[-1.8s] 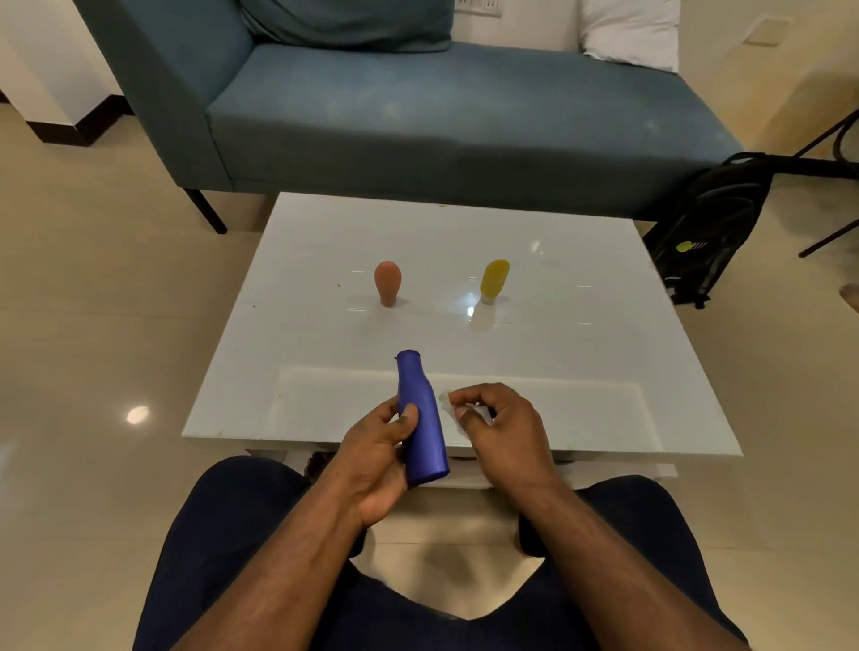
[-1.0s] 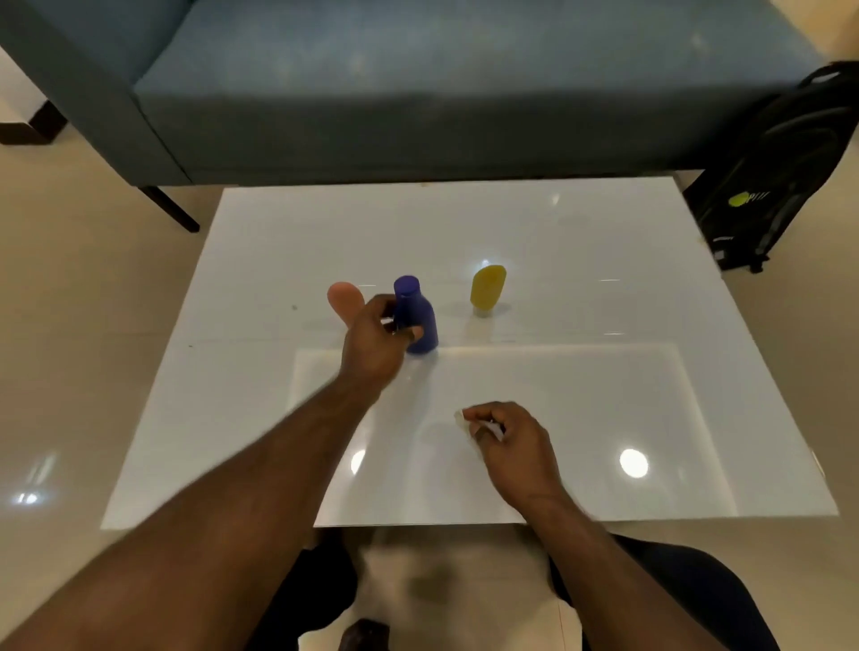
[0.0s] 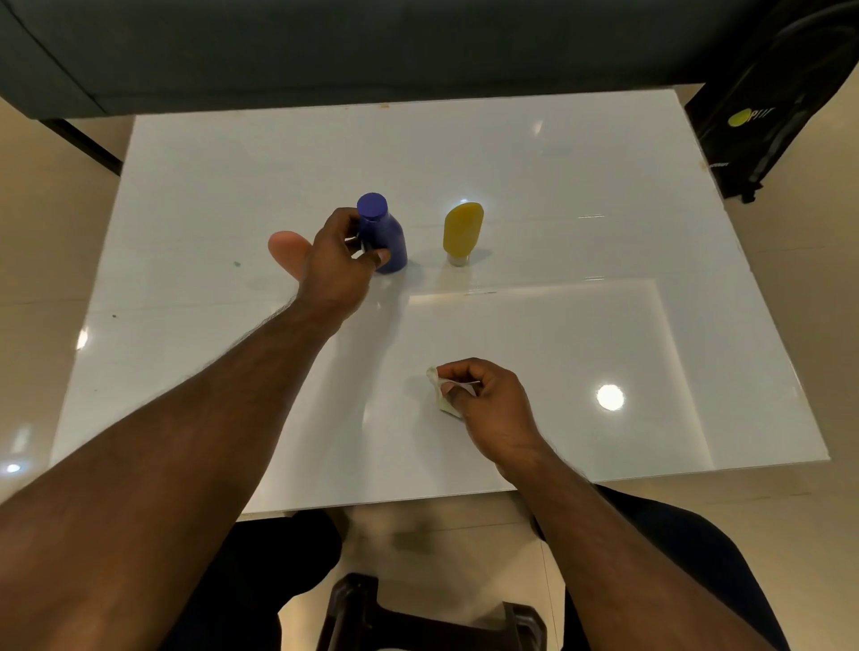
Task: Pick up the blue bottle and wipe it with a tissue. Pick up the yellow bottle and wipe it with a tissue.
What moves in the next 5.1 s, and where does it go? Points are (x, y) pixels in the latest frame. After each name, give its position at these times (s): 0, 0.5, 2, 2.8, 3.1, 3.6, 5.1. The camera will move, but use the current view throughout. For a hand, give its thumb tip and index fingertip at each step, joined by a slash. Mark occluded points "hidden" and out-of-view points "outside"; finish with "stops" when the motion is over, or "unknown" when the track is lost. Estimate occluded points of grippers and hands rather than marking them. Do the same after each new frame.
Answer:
yellow squeeze bottle with white cap: (462, 232) (462, 232) (471, 261) (378, 436) (313, 555) (334, 628) (344, 590)
white tissue: (443, 391) (444, 390) (462, 392) (344, 639) outside outside outside
left hand: (382, 253)/(370, 221) (385, 267)/(368, 226) (441, 224)/(451, 232) (276, 441)/(371, 452) (203, 623)/(322, 592) outside outside/(354, 613)
right hand: (446, 379)/(438, 372) (447, 382)/(438, 375) (462, 378)/(453, 371) (330, 640)/(308, 626) outside outside outside

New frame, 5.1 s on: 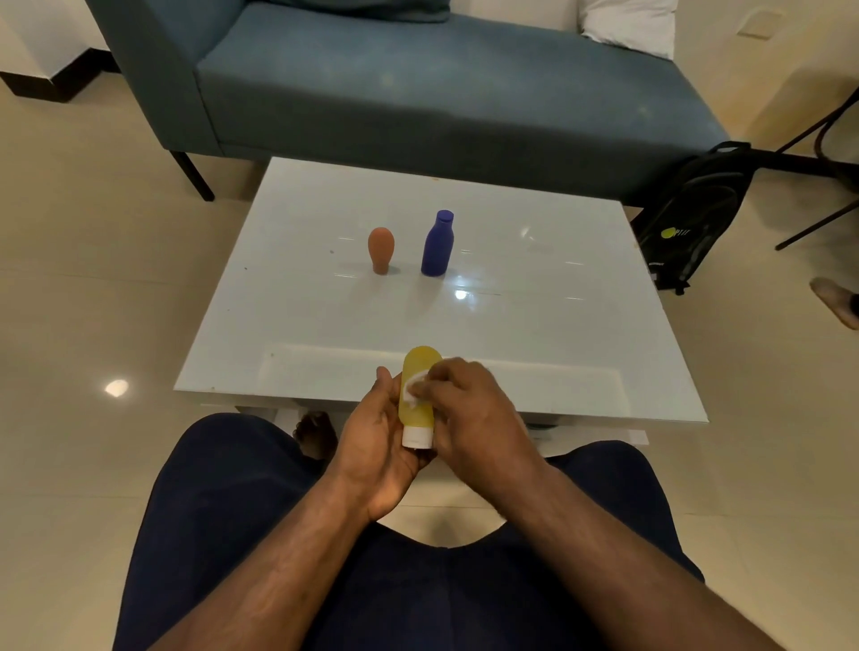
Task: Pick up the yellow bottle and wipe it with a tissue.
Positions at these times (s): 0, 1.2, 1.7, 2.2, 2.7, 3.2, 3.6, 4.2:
yellow squeeze bottle with white cap: (419, 395) (410, 400) (405, 398) (409, 417) (414, 417) (410, 418) (414, 416) (403, 420)
white tissue: (413, 389) (407, 410) (405, 417) (422, 396) (432, 371) (417, 387) (428, 380) (407, 386)
left hand: (384, 374)/(438, 377) (387, 379)/(431, 393) (384, 376)/(426, 391) (394, 380)/(410, 361) (416, 383)/(440, 384) (401, 387)/(424, 391) (405, 384)/(424, 389) (388, 372)/(427, 374)
right hand: (429, 416)/(414, 390) (430, 431)/(409, 410) (433, 431)/(409, 411) (435, 402)/(419, 387) (442, 384)/(426, 369) (440, 399)/(419, 381) (452, 391)/(429, 373) (421, 407)/(404, 383)

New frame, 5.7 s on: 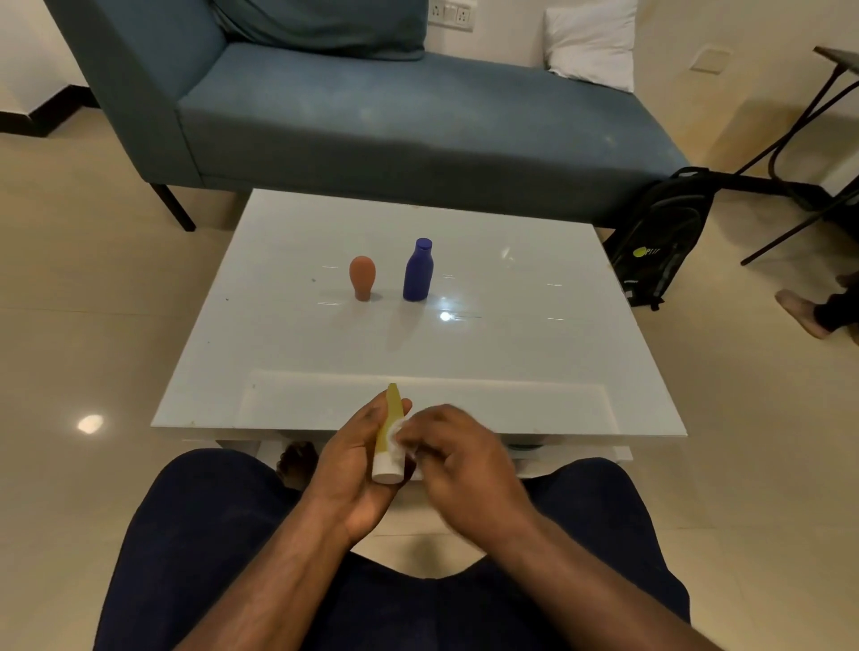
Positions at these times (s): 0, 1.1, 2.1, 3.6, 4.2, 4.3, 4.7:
yellow squeeze bottle with white cap: (389, 435) (392, 441) (385, 420) (376, 419) (375, 427) stops
white tissue: (396, 435) (398, 436) (398, 428) (377, 457) (416, 435) (422, 432) (374, 455)
left hand: (387, 402)/(409, 404) (359, 395)/(406, 397) (373, 400)/(412, 412) (368, 398)/(395, 401) (399, 415)/(393, 417) (398, 414)/(396, 417) (360, 404)/(404, 416)
right hand: (424, 440)/(401, 428) (421, 464)/(399, 438) (419, 432)/(397, 419) (399, 472)/(374, 466) (439, 429)/(411, 416) (441, 428)/(413, 416) (379, 472)/(370, 470)

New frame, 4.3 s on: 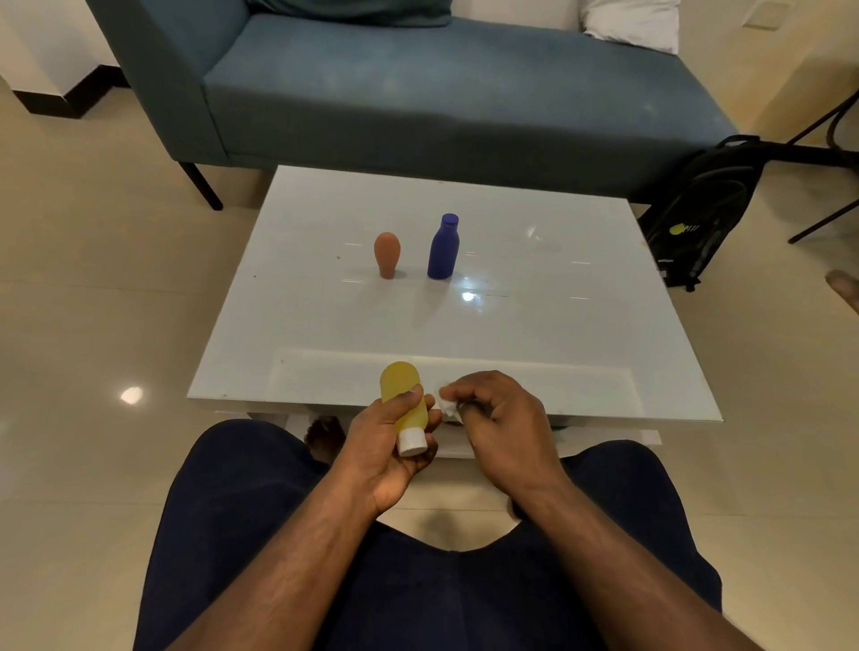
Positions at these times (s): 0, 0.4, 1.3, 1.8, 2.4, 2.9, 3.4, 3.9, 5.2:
yellow squeeze bottle with white cap: (405, 407) (404, 406) (413, 408) (421, 398) (435, 415) (424, 407) (413, 403) (410, 404) (405, 417)
white tissue: (450, 409) (402, 430) (408, 428) (408, 419) (476, 365) (434, 385) (422, 412) stops
left hand: (426, 391)/(423, 394) (387, 380)/(430, 393) (400, 388)/(437, 394) (401, 384)/(447, 397) (444, 396)/(453, 395) (416, 380)/(442, 385) (402, 382)/(438, 390) (398, 381)/(432, 388) (409, 386)/(431, 396)
right hand: (469, 406)/(441, 392) (408, 447)/(398, 445) (420, 438)/(404, 432) (420, 430)/(404, 432) (482, 358)/(476, 344) (446, 389)/(431, 383) (435, 427)/(419, 416) (429, 430)/(412, 417) (433, 407)/(418, 398)

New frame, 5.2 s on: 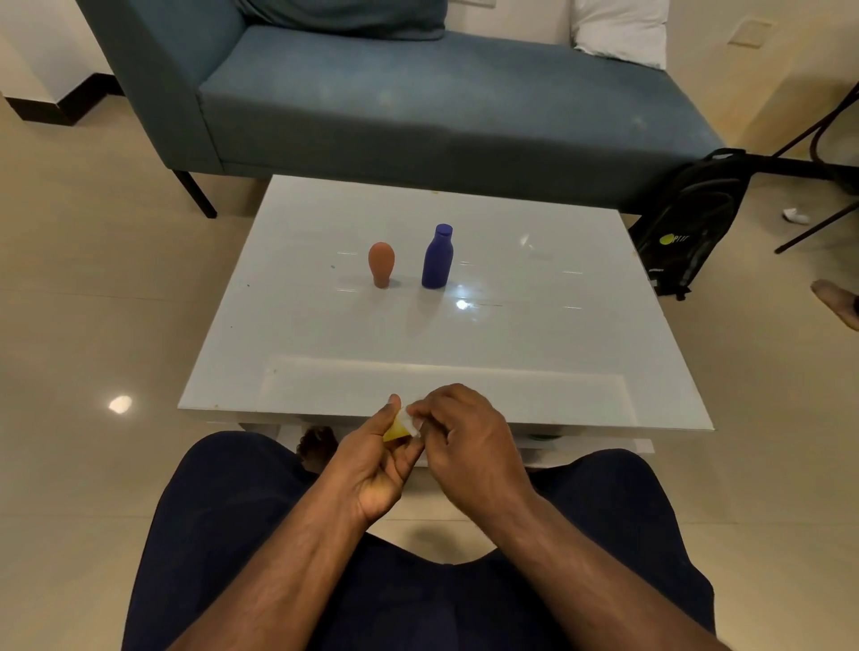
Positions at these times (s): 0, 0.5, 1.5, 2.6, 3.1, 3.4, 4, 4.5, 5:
yellow squeeze bottle with white cap: (399, 428) (401, 427) (400, 429) (423, 421) (423, 429) (418, 436) (437, 423) (436, 412) (440, 416)
white tissue: (412, 420) (415, 419) (413, 431) (439, 403) (435, 413) (441, 401) (453, 380) stops
left hand: (403, 397)/(425, 407) (406, 398)/(427, 407) (409, 397)/(425, 412) (445, 423)/(445, 394) (447, 425)/(449, 398) (446, 430)/(450, 405) (442, 411)/(446, 393) (449, 430)/(439, 380) (455, 458)/(448, 383)
right hand: (426, 418)/(411, 410) (427, 422)/(410, 413) (431, 432)/(413, 416) (441, 422)/(428, 389) (442, 422)/(427, 397) (435, 441)/(414, 422) (467, 375)/(451, 368) (461, 381)/(450, 376) (460, 375)/(448, 365)

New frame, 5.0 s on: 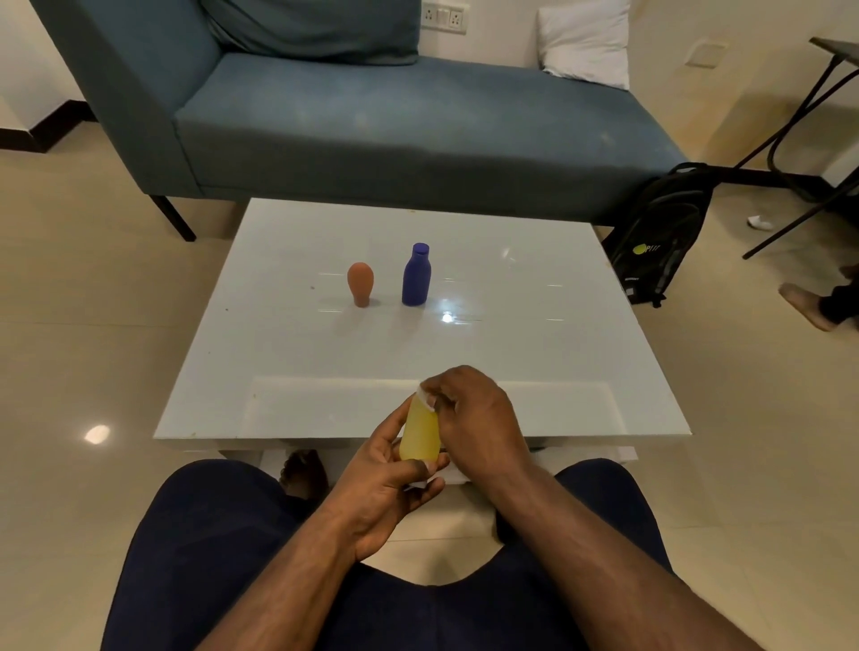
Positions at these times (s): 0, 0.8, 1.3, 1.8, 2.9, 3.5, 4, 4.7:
yellow squeeze bottle with white cap: (420, 435) (413, 432) (404, 432) (406, 434) (406, 433) (415, 417) (445, 386) (474, 295)
white tissue: (425, 397) (414, 430) (393, 455) (458, 388) (391, 436) (462, 406) hidden hidden
left hand: (436, 477)/(426, 401) (400, 429)/(421, 401) (393, 424)/(417, 408) (395, 415)/(419, 413) (378, 406)/(427, 409) (399, 409)/(413, 406) (431, 384)/(433, 376) (419, 354)/(415, 334)
right hand: (438, 392)/(425, 383) (428, 435)/(412, 423) (416, 460)/(396, 447) (466, 390)/(459, 369) (405, 431)/(393, 427) (464, 385)/(448, 372) (454, 374)/(459, 368) (481, 291)/(483, 287)

